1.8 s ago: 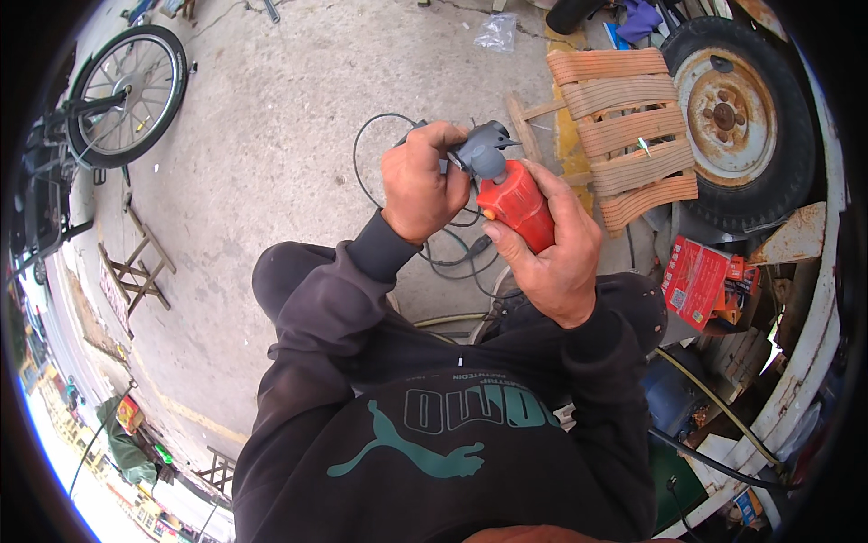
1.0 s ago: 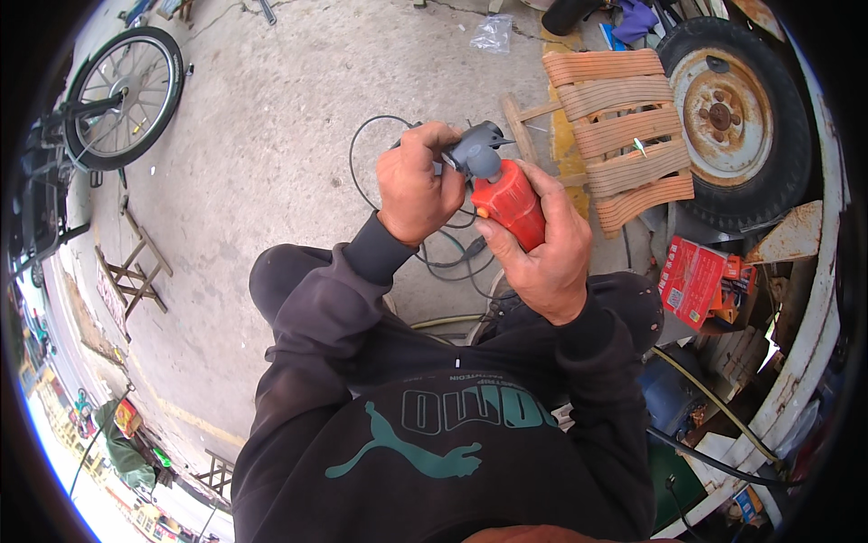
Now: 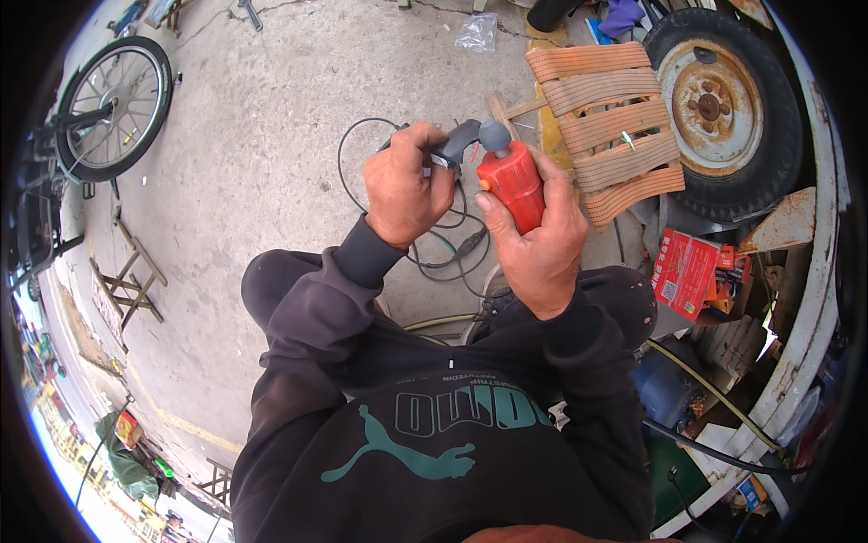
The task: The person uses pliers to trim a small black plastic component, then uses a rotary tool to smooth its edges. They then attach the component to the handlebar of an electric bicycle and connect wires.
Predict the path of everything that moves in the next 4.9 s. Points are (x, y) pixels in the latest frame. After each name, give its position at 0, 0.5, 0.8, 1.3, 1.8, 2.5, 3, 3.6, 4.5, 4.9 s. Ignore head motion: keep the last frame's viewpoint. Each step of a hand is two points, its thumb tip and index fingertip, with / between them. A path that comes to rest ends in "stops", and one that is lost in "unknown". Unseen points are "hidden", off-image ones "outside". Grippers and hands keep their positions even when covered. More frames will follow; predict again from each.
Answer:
red rotary tool with gray grinding ball: (514, 183) (533, 176) (515, 175) (513, 181) (512, 193) (513, 183) (512, 185) (548, 172) (505, 195) (506, 192)
left hand: (438, 155)/(437, 131) (448, 140)/(433, 130) (451, 150)/(438, 135) (448, 160)/(451, 140) (440, 164)/(449, 145) (445, 157)/(441, 140) (453, 154)/(438, 141) (446, 155)/(445, 141) (447, 159)/(442, 138) (445, 155)/(441, 136)
right hand: (478, 200)/(528, 148) (499, 191)/(543, 146) (484, 191)/(528, 142) (483, 197)/(524, 145) (484, 208)/(528, 155) (481, 202)/(527, 148) (482, 199)/(528, 150) (511, 182)/(555, 144) (479, 213)/(518, 157) (474, 216)/(514, 157)

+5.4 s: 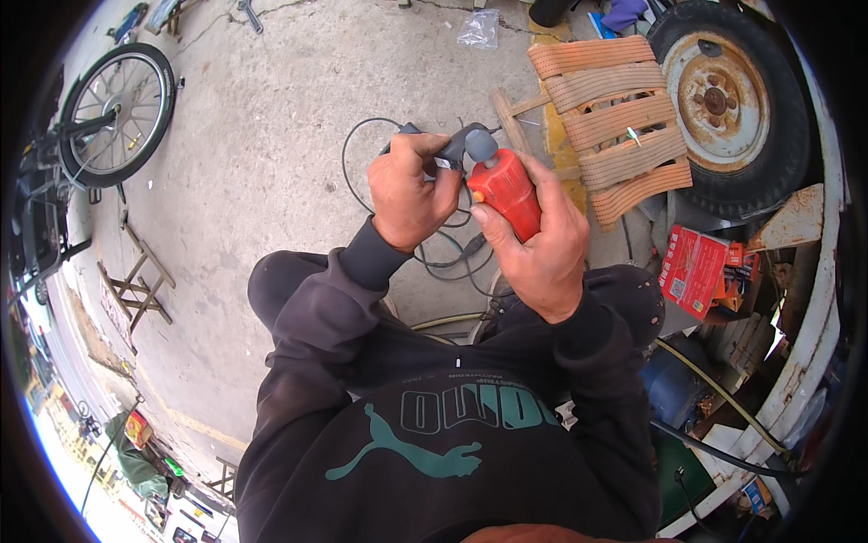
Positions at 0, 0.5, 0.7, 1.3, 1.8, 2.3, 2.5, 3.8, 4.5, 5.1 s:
red rotary tool with gray grinding ball: (506, 193) (519, 188) (508, 191) (745, 293) (555, 257) (510, 230) stops
small black plastic housing: (457, 147) (459, 145) (453, 148) (405, 110) (381, 140) (381, 157) (430, 174) hidden hidden (343, 521)
left hand: (445, 159)/(438, 138) (449, 156)/(439, 139) (445, 159)/(434, 142) (405, 114)/(383, 113) (382, 141)/(377, 136) (392, 155)/(380, 148) (441, 179)/(430, 166) (572, 225)/(566, 219) (573, 236)/(572, 227) (329, 530)/(345, 503)
right hand: (477, 211)/(516, 155) (485, 204)/(528, 153) (478, 205)/(522, 153) (777, 299)/(755, 248) (539, 273)/(550, 253) (502, 209)/(516, 191) (592, 277)/(599, 263) (560, 267)/(579, 260) (617, 310)/(636, 281) (555, 376)/(571, 343)

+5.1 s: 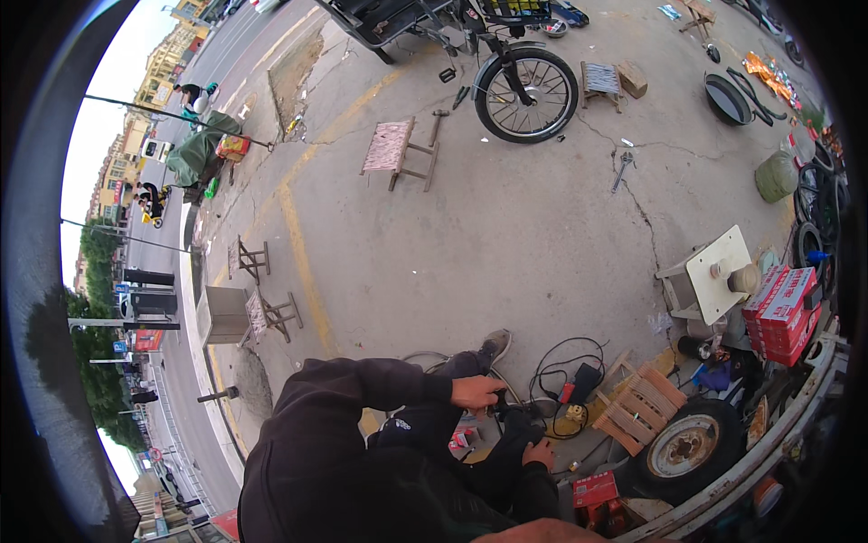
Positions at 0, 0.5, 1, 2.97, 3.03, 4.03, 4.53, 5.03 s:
small black plastic housing: (498, 400) (337, 282) (281, 108) (480, 113) (484, 111) (378, 71) (373, 74) (413, 80)
left hand: (496, 399)/(501, 398) (403, 323)/(422, 314) (339, 176)/(354, 173) (472, 128)/(472, 127) (477, 128)/(477, 128) (411, 89)/(413, 88) (409, 97)/(414, 101) (443, 102)/(445, 108)
right hand: (530, 444)/(544, 443) (422, 320)/(421, 319) (349, 183)/(357, 180) (470, 136)/(472, 137) (474, 136)/(477, 138) (409, 98)/(413, 97) (405, 107)/(409, 109) (438, 116)/(443, 119)

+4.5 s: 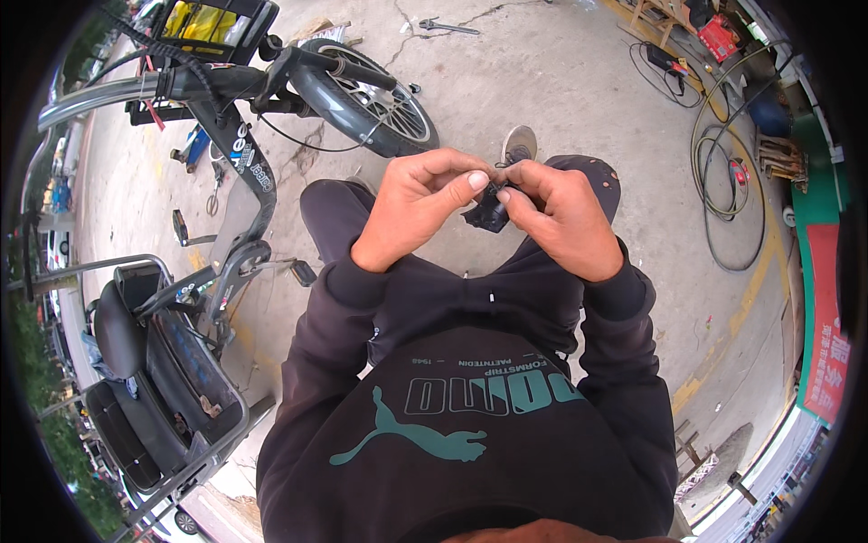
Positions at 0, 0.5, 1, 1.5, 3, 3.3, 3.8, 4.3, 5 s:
small black plastic housing: (488, 208) (470, 101) (476, 179) (461, 177) stops
left hand: (479, 178)/(486, 167) (450, 137)/(454, 150) (454, 214)/(442, 209) (449, 231)/(443, 221) unknown
right hand: (508, 195)/(506, 188) (492, 145)/(489, 145) (488, 188)/(486, 194) (487, 177)/(486, 180) unknown

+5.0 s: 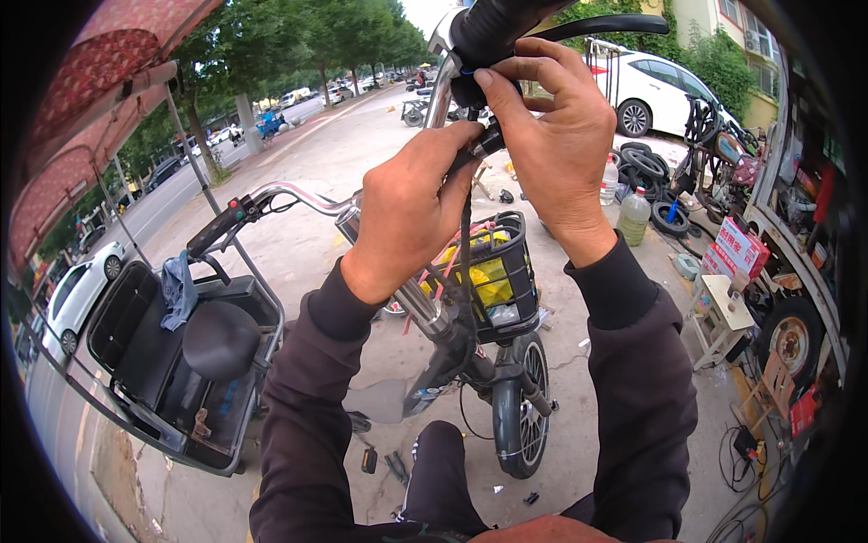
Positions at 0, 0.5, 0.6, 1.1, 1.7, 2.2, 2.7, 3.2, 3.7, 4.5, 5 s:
black ignition switch with keys: (484, 141) (492, 131) (491, 125) (473, 107) (453, 89) (456, 82) (472, 86) (461, 84) (441, 85) stops
left hand: (470, 167)/(471, 134) (457, 158)/(464, 127) (453, 146)/(461, 117) (444, 102)/(447, 81) (438, 93)/(442, 71) (440, 95)/(444, 67) (447, 111)/(454, 77) (455, 103)/(447, 77) stops
right hand: (488, 78)/(499, 73) (504, 84)/(504, 71) (510, 87)/(501, 79) (524, 99)/(507, 70) (514, 101)/(507, 72) (518, 96)/(513, 74) (522, 94)/(519, 77) (518, 94)/(515, 79) (529, 88)/(509, 72) (513, 84)/(504, 73) (512, 86)/(507, 76)

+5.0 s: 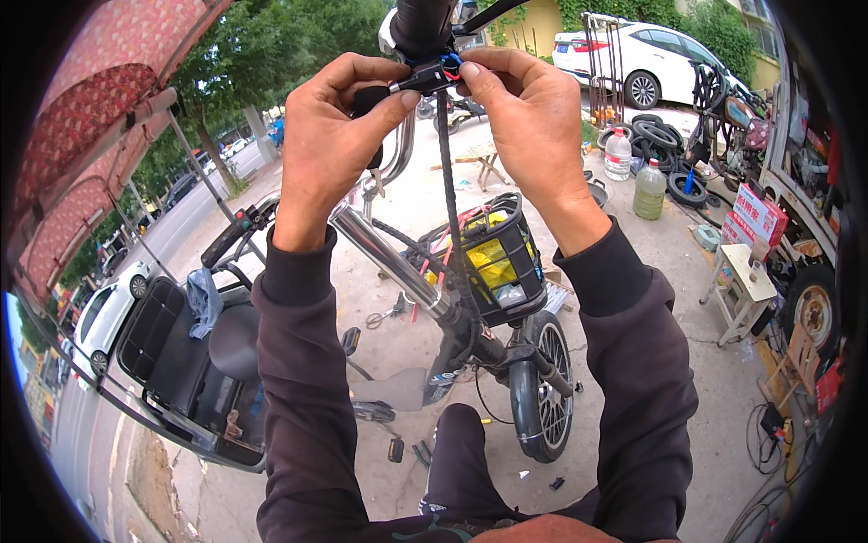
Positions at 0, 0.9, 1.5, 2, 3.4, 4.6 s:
right hand: (464, 71)/(461, 62) (454, 65)/(454, 53) (455, 65)/(455, 57) (452, 67)/(452, 53) (450, 51)/(455, 53) (456, 71)/(467, 51)

